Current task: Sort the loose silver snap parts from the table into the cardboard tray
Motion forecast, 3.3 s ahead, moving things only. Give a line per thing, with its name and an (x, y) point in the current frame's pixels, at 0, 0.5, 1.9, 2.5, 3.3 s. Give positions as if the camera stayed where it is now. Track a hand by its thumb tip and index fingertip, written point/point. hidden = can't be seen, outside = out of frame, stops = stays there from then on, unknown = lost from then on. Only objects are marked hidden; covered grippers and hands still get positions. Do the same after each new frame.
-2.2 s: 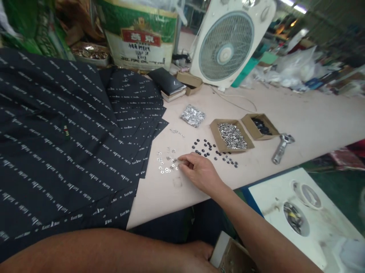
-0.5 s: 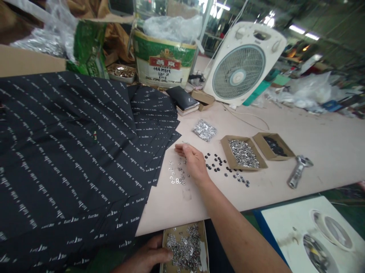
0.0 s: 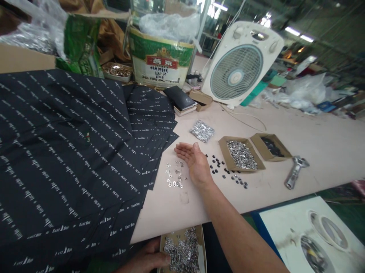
shallow cardboard tray of silver snap rings: (182, 253) (181, 253) (181, 256) (181, 262) (182, 258)
small pile of loose silver snap rings: (175, 177) (174, 177) (176, 206) (176, 208) (182, 207)
right hand: (197, 141)/(181, 144) (182, 158)/(180, 159) (195, 204)/(188, 196) (181, 219)/(179, 206) (190, 195)/(180, 191)

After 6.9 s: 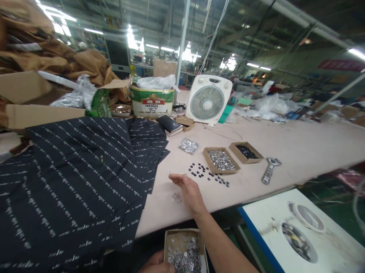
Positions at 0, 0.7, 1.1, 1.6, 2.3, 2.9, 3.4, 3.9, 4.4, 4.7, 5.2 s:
shallow cardboard tray of silver snap rings: hidden hidden hidden (202, 202) (203, 163) (187, 143) (182, 149) stops
clear plastic bag of silver snap parts: (189, 146) (189, 146) (189, 146) (189, 146) (188, 145) (160, 151) (157, 157) (158, 155) (158, 155) (153, 153) (167, 170)

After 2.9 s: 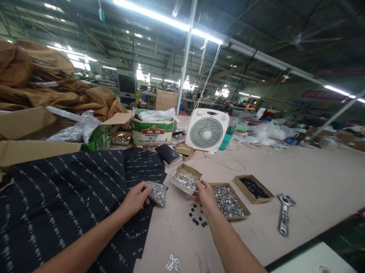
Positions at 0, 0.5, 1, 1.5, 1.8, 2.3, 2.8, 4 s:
shallow cardboard tray of silver snap rings: (186, 180) (180, 186) stops
clear plastic bag of silver snap parts: (156, 193) (152, 200) (153, 197) (152, 196) (147, 194) (158, 233) outside hidden
left hand: (152, 187)/(150, 193) (150, 199)/(145, 205) (151, 199)/(144, 206) (147, 198)/(145, 206) (148, 199)/(148, 203) (149, 234)/(163, 219) outside outside
right hand: (196, 180)/(197, 180) (192, 188)/(195, 181) (178, 190)/(176, 184) (166, 189)/(166, 184) (152, 202)/(148, 199) (170, 219)/(166, 211) outside unknown

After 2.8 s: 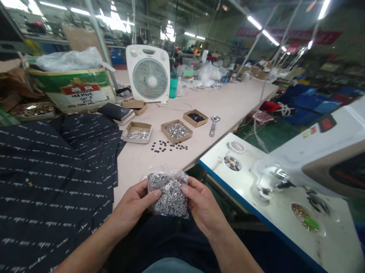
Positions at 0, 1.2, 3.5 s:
clear plastic bag of silver snap parts: (168, 194) (204, 218) hidden
left hand: (162, 190)/(166, 183) (194, 202)/(193, 195) unknown
right hand: (181, 186)/(176, 176) (215, 215)/(206, 208) unknown

